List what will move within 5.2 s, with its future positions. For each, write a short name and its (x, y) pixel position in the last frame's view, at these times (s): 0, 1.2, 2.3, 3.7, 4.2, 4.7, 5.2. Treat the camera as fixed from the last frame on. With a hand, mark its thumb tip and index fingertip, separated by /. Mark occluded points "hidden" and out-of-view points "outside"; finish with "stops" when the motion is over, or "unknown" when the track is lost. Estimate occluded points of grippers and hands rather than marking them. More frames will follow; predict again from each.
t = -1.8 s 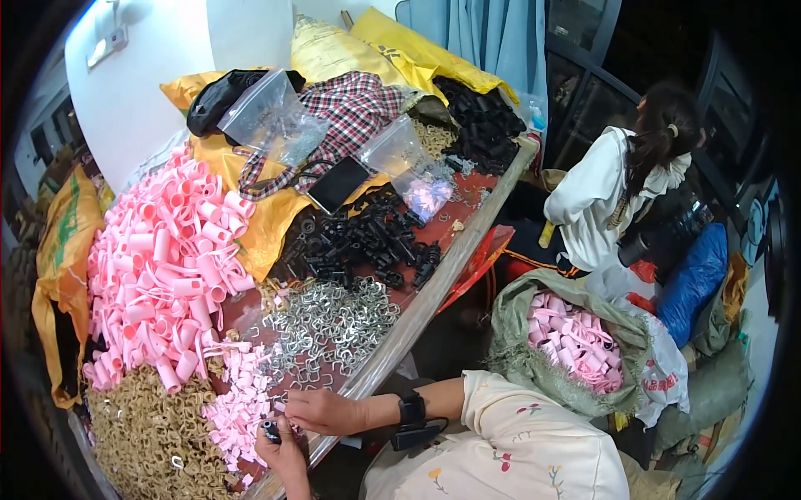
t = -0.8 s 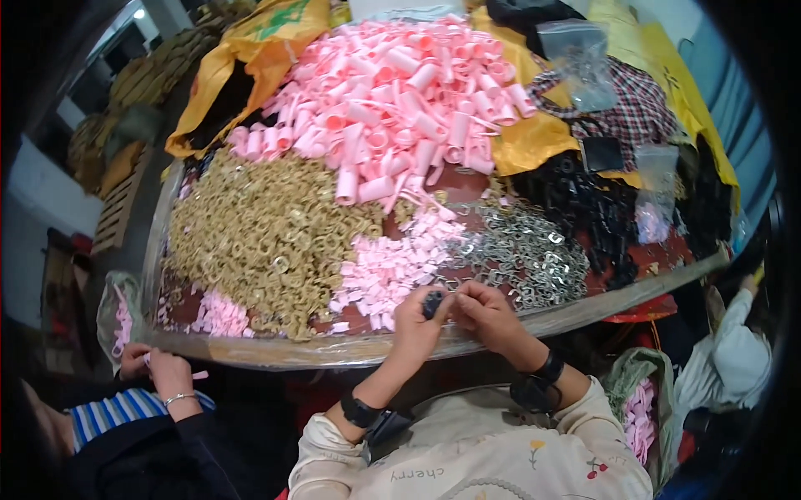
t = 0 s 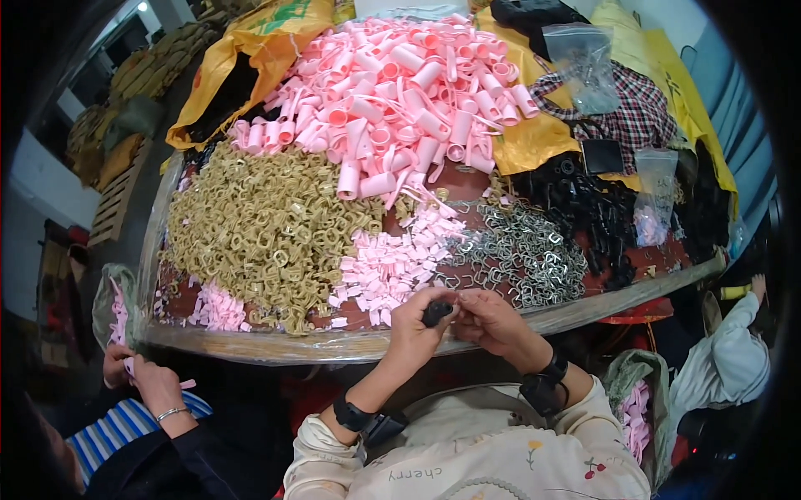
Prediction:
black plastic valve core: (436, 312) (420, 292) (455, 323) (445, 294) (461, 280) (462, 291) (453, 299)
small metal clip: hidden hidden hidden hidden (501, 266) (477, 300) (477, 299)
left hand: (453, 311)/(451, 295) (437, 299)/(439, 286) (451, 330)/(462, 316) (432, 303)/(443, 296) (449, 289)/(454, 286) (447, 301)/(459, 293) (436, 309)/(451, 300)
right hand: (464, 292)/(459, 309) (471, 302)/(470, 308) (465, 336)/(466, 331) (532, 260)/(534, 250) (508, 268)/(504, 267) (483, 302)/(479, 295) (478, 302)/(478, 297)

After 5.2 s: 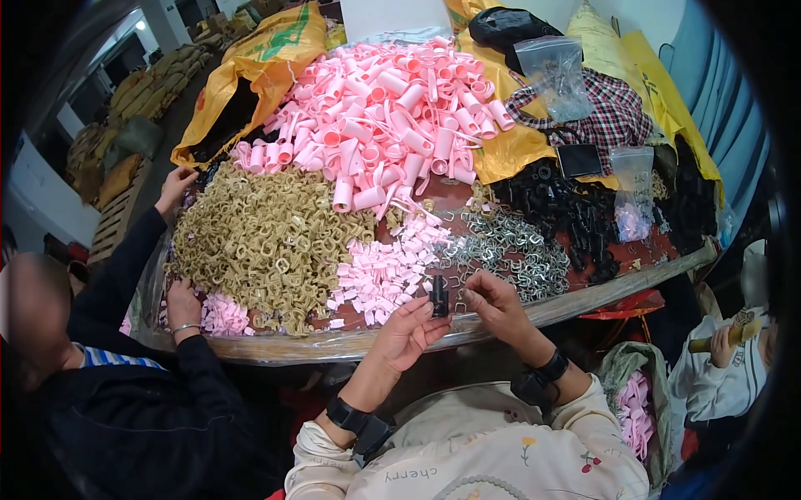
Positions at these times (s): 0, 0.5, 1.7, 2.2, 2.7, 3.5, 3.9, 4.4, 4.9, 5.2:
black plastic valve core: (439, 297) (444, 306) (407, 294) (404, 294) (426, 291) (432, 302) (391, 281) (395, 272) (418, 283) (422, 284)
tan plastic ring: hidden hidden hidden hidden (452, 262) (434, 313) (386, 293) (396, 284) (416, 295) (420, 298)
left hand: (424, 306)/(439, 299) (432, 315)/(442, 310) (397, 303)/(403, 297) (395, 303)/(402, 296) (419, 302)/(424, 294) (421, 313)/(432, 306) (393, 293)/(385, 276) (393, 285)/(393, 273) (413, 298)/(418, 287) (411, 297)/(424, 293)
right hand: (463, 298)/(462, 293) (454, 313)/(460, 309) (480, 231)/(480, 225) (431, 206)/(433, 201) (451, 265)/(452, 263) (433, 304)/(435, 305) (434, 265)/(433, 260) (430, 272)/(431, 277) (428, 296)/(424, 286) (430, 299)/(424, 286)

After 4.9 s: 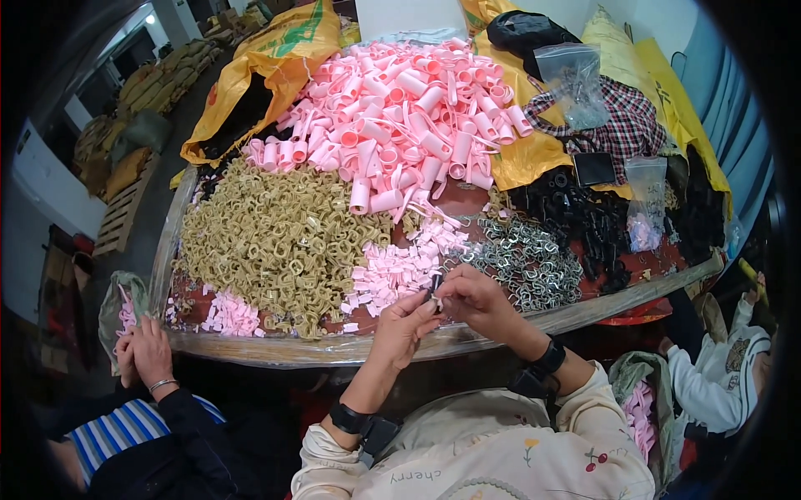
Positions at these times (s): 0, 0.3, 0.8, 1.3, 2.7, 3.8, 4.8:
black plastic valve core: (434, 289) (439, 291) (405, 284) (376, 276) (470, 334) hidden hidden
pink plastic tube with handle: (387, 200) (387, 200) (387, 200) (405, 219) (486, 338) hidden hidden
tan plastic ring: (432, 301) (436, 305) (400, 293) (374, 286) hidden hidden hidden
left hand: (428, 304)/(433, 293) (427, 303)/(440, 300) (405, 290)/(412, 287) (374, 285)/(377, 279) (462, 329)/(459, 297) (557, 254)/(563, 242) (483, 275)/(485, 262)
right hand: (445, 304)/(442, 293) (447, 307)/(442, 293) (424, 246)/(417, 234) (411, 231)/(408, 210) (477, 366)/(456, 305) (596, 355)/(609, 334) (496, 294)/(494, 271)

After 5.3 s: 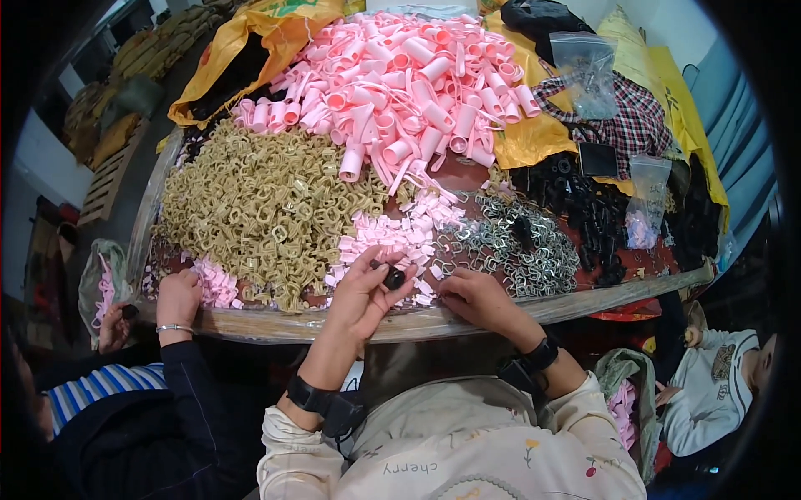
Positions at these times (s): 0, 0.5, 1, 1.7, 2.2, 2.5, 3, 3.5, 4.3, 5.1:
black plastic valve core: (393, 278) (391, 287) (426, 290) (404, 269) (436, 279) (443, 292) (450, 304) (448, 298) (458, 284) (442, 275)
small metal clip: hidden hidden hidden hidden hidden hidden hidden hidden (508, 264) (458, 290)
left hand: (385, 265)/(382, 243) (409, 291)/(409, 274) (443, 287)/(441, 282) (426, 269)/(426, 273) (430, 283)/(441, 270) (430, 293)/(443, 283) (445, 307)/(455, 302) (434, 303)/(447, 296) (443, 290)/(457, 285) (431, 283)/(446, 278)
right hand: (451, 298)/(447, 287) (450, 282)/(452, 276) (451, 288)/(448, 293) (446, 282)/(450, 277) (453, 291)/(453, 283) (456, 301)/(456, 295) (459, 314)/(461, 310) (493, 280)/(499, 275) (514, 260)/(511, 266) (460, 296)/(463, 288)

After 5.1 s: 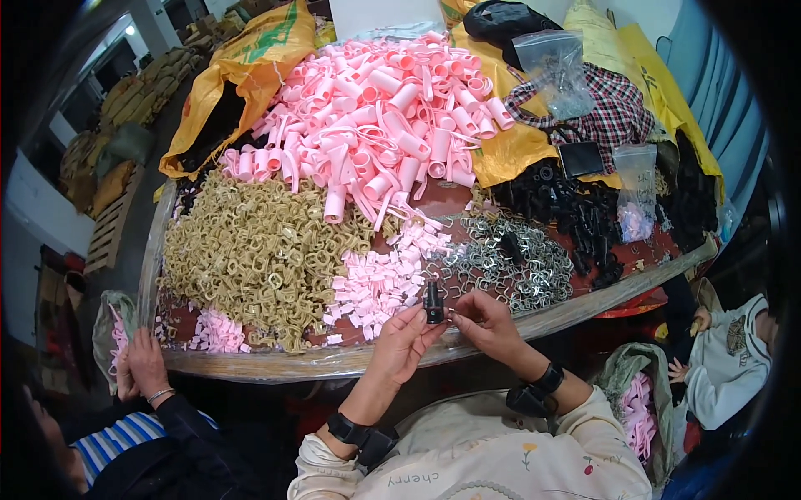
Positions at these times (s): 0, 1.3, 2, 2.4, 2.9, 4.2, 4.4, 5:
black plastic valve core: (433, 302) (437, 320) (356, 300) (355, 300) (394, 301) (420, 336) (350, 272) (400, 283)
tan plastic ring: hidden hidden hidden (377, 253) (415, 305) (416, 342) (347, 279) (398, 292)
left hand: (422, 313)/(437, 305) (425, 331)/(432, 324) (350, 310)/(360, 305) (349, 311)/(359, 303) (381, 313)/(395, 306) (402, 332)/(410, 332) (346, 281)/(347, 271) (395, 295)/(394, 281)
right hand: (453, 320)/(456, 312) (449, 333)/(449, 327) (374, 255)/(372, 248) (377, 263)/(385, 259) (412, 325)/(419, 310) (428, 335)/(415, 322) (437, 291)/(441, 274) (426, 310)/(425, 306)

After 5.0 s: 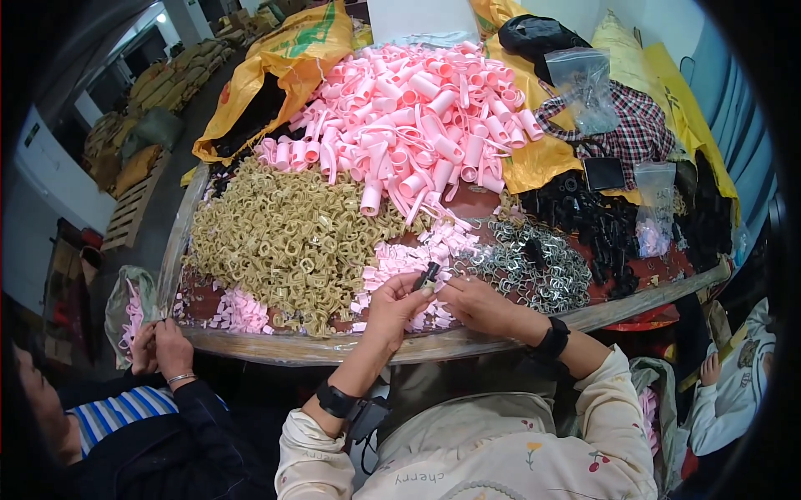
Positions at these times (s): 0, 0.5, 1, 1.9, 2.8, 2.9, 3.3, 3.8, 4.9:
black plastic valve core: (427, 278) (440, 285) (447, 284) (388, 241) (451, 319) (450, 319) (453, 327) (511, 338) hidden
pink plastic tube with handle: (412, 185) (412, 185) (412, 185) (429, 216) (461, 321) (460, 320) (460, 327) (520, 343) (562, 337)
tan plastic ring: (424, 286) (440, 295) (443, 295) (382, 247) hidden hidden hidden hidden hidden
left hand: (422, 288)/(421, 276) (429, 296)/(434, 286) (439, 297)/(448, 291) (381, 248)/(382, 235) (432, 315)/(437, 308) (432, 313)/(437, 308) (445, 326)/(448, 314) (497, 336)/(491, 300) (541, 338)/(525, 300)
right hand: (450, 306)/(449, 301) (449, 295)/(450, 288) (450, 291)/(451, 282) (430, 230)/(425, 203) (460, 342)/(448, 316) (456, 337)/(448, 314) (456, 347)/(446, 309) (509, 378)/(486, 317) (565, 369)/(545, 326)

